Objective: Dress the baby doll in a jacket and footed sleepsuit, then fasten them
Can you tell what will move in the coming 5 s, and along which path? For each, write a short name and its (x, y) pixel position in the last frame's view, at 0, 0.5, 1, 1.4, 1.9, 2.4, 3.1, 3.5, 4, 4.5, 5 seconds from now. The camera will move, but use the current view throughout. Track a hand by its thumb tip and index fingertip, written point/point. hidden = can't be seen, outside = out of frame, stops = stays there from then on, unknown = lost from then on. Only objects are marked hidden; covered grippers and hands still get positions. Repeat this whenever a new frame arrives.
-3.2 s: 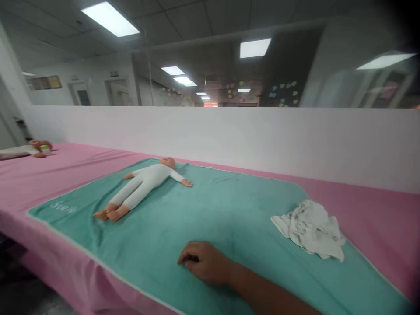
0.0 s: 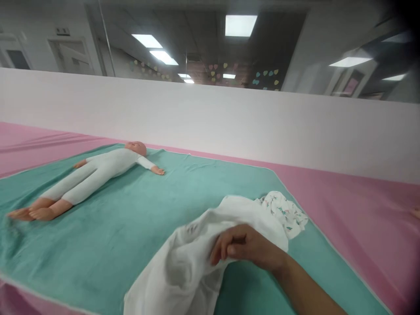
white patterned baby jacket: (200, 249) (194, 266) (214, 250) (211, 227) (202, 231) (187, 211) (199, 206) (193, 203) (195, 203) (198, 201) (197, 200)
right hand: (229, 253)/(225, 258) (224, 224)/(223, 214) (262, 201)/(268, 207) (255, 205)/(260, 197) (237, 204)/(238, 204) (223, 187)/(220, 182) (233, 189)/(234, 182) (237, 189)/(232, 182) (235, 190)/(229, 184) (201, 202)/(205, 195) (198, 192)/(210, 187)

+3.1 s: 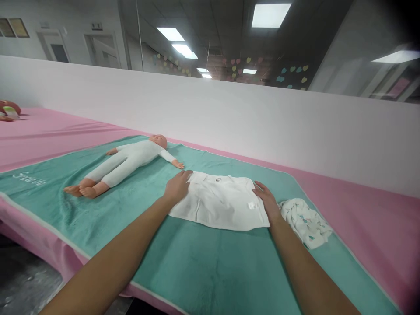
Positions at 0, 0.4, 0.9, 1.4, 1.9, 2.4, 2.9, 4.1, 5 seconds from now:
white patterned baby jacket: (220, 202) (215, 199) (217, 199) (218, 197) (215, 196) (218, 195) (218, 193) (220, 198) (219, 198)
left hand: (187, 182)/(192, 173) (182, 176)/(189, 168) (185, 179)/(193, 170) (214, 196)/(217, 192) (215, 187)/(213, 176) (214, 188)/(216, 172) (207, 182)/(216, 170) (216, 188)/(216, 180) (212, 183)/(213, 178)
right hand: (254, 190)/(255, 183) (259, 190)/(254, 183) (257, 191)/(250, 185) (220, 199)/(223, 192) (216, 188)/(228, 185) (220, 186)/(230, 177) (223, 185)/(234, 171) (224, 181)/(236, 178) (227, 182)/(235, 181)

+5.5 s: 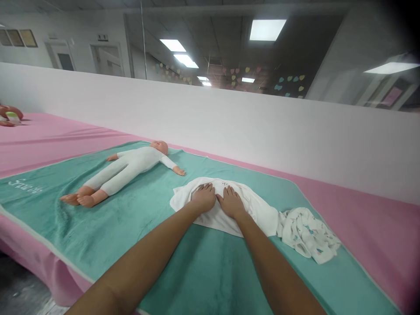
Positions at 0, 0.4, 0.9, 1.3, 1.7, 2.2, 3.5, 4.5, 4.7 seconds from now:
white patterned baby jacket: (219, 206) (220, 203) (221, 204) (216, 204) (229, 204) (226, 204) (221, 203) stops
left hand: (214, 195)/(215, 189) (216, 196)/(214, 191) (210, 202)/(212, 195) (183, 186)/(183, 185) (215, 213)/(216, 196) (195, 193)/(194, 192) (176, 176)/(173, 173) (194, 191)/(193, 190) (192, 187)/(191, 187)
right hand: (218, 194)/(225, 188) (214, 209)/(218, 197) (217, 218)/(217, 203) stops

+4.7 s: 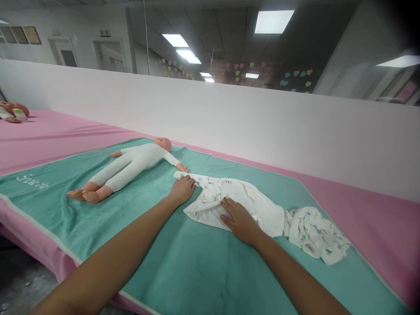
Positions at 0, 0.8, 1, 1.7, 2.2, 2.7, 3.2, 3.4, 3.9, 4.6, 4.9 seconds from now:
left hand: (196, 185)/(195, 184) (196, 183)/(194, 183) (195, 184)/(192, 186) (197, 187)/(194, 188) (194, 182)/(193, 186) (196, 184)/(198, 179) (209, 192)/(214, 188) (195, 181)/(196, 178) (213, 191)/(217, 187) (223, 208)/(223, 197) (228, 206)/(227, 192)

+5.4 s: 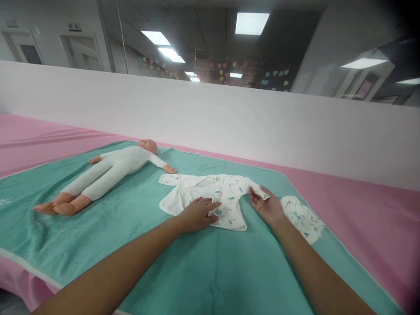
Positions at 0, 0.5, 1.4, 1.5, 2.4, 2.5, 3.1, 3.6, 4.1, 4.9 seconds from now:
right hand: (261, 187)/(256, 188) (242, 194)/(242, 189) (272, 188)/(272, 186) (272, 189)/(271, 187) (269, 192)/(269, 190) (269, 195)/(269, 191) (271, 197)/(267, 189) (274, 195)/(273, 185) (238, 194)/(236, 187) (232, 190)/(228, 188)

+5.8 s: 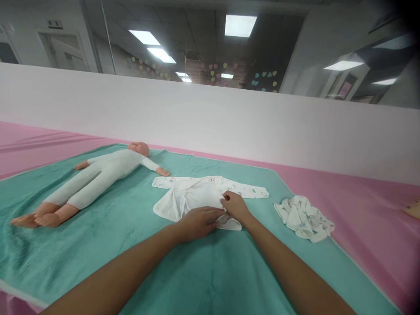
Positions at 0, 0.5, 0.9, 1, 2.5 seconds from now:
white patterned baby jacket: (205, 199) (208, 200) (212, 200) (212, 200) (213, 205)
left hand: (217, 224)/(228, 213) (220, 230)/(229, 214) (220, 228)/(228, 214) (220, 229)/(228, 215) (232, 183)/(231, 184)
right hand: (224, 199)/(226, 202) (245, 189)/(245, 190) (258, 192)/(256, 191) (259, 192)/(258, 190) (241, 208)/(241, 212)

